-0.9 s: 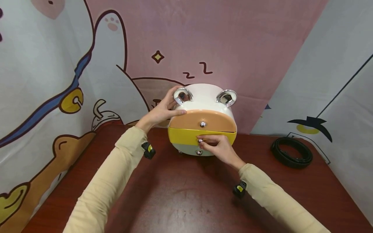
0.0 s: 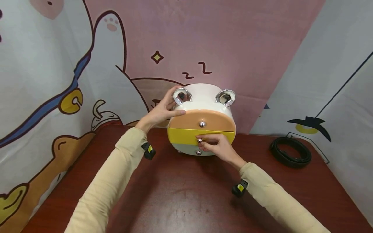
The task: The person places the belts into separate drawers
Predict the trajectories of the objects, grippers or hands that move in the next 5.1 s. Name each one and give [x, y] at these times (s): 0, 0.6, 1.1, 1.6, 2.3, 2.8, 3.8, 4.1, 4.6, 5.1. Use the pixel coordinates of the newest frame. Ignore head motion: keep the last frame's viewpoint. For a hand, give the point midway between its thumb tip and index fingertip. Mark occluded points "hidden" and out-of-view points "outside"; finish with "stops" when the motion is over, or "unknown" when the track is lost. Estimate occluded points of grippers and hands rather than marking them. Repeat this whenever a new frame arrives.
left hand: [186, 99] [186, 99] [186, 99] [186, 99] [186, 99] [186, 99] [185, 99] [186, 99] [185, 100] [181, 112]
right hand: [203, 141] [203, 152] [203, 155] [202, 155] [200, 153] [201, 153] [199, 156] stops

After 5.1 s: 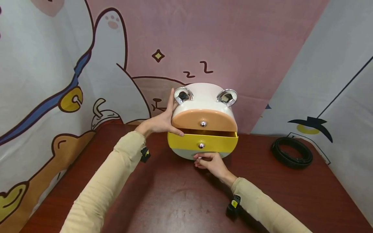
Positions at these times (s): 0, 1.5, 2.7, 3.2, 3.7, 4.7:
pale green drawer with silver knob: [197, 154] [200, 152] [200, 152] [201, 153] [201, 156] [201, 161]
left hand: [182, 111] [185, 112] [192, 98] stops
right hand: [200, 159] [199, 161] [199, 160] [199, 162] [199, 168] [199, 179]

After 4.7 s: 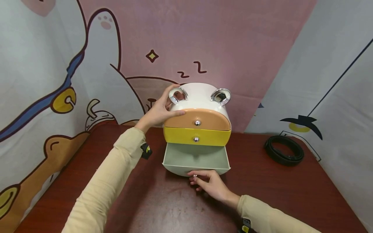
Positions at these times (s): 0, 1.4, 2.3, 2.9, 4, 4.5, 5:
right hand: [194, 177] [199, 185] [221, 162] [233, 157] [256, 149] [269, 145] [283, 143]

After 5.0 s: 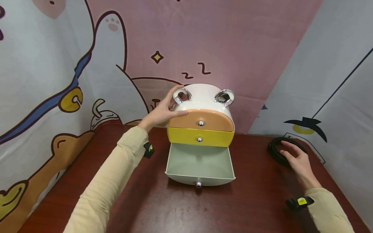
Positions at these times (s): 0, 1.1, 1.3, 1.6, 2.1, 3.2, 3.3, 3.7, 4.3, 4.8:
coiled black belt: [287, 151] [288, 152] [287, 152] [286, 153] [279, 156] [268, 157] [266, 156] [258, 155] [249, 155] [241, 158]
right hand: [287, 145] [310, 148] [310, 150] [305, 152] [296, 150] [283, 148] [281, 147] [272, 144] [262, 142] [253, 144]

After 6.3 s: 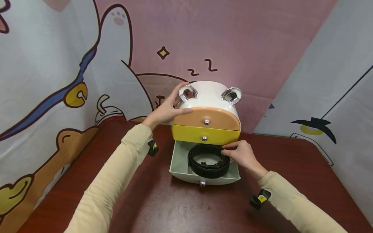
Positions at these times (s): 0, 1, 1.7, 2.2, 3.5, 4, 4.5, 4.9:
right hand: [226, 150] [222, 152] [215, 166] [216, 174] [206, 195] [203, 190] [203, 181] [204, 179]

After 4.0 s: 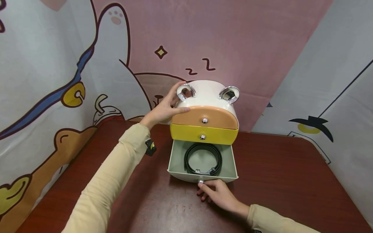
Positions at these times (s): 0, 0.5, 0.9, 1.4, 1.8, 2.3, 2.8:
pale green drawer with silver knob: [203, 164] [202, 162] [203, 161] [203, 157] [203, 155] [202, 152] [201, 147]
coiled black belt: [203, 160] [202, 157] [203, 156] [203, 151] [203, 148] [203, 146] hidden
right hand: [202, 189] [201, 180] [202, 178] [202, 172] [203, 165] [203, 160] [202, 152]

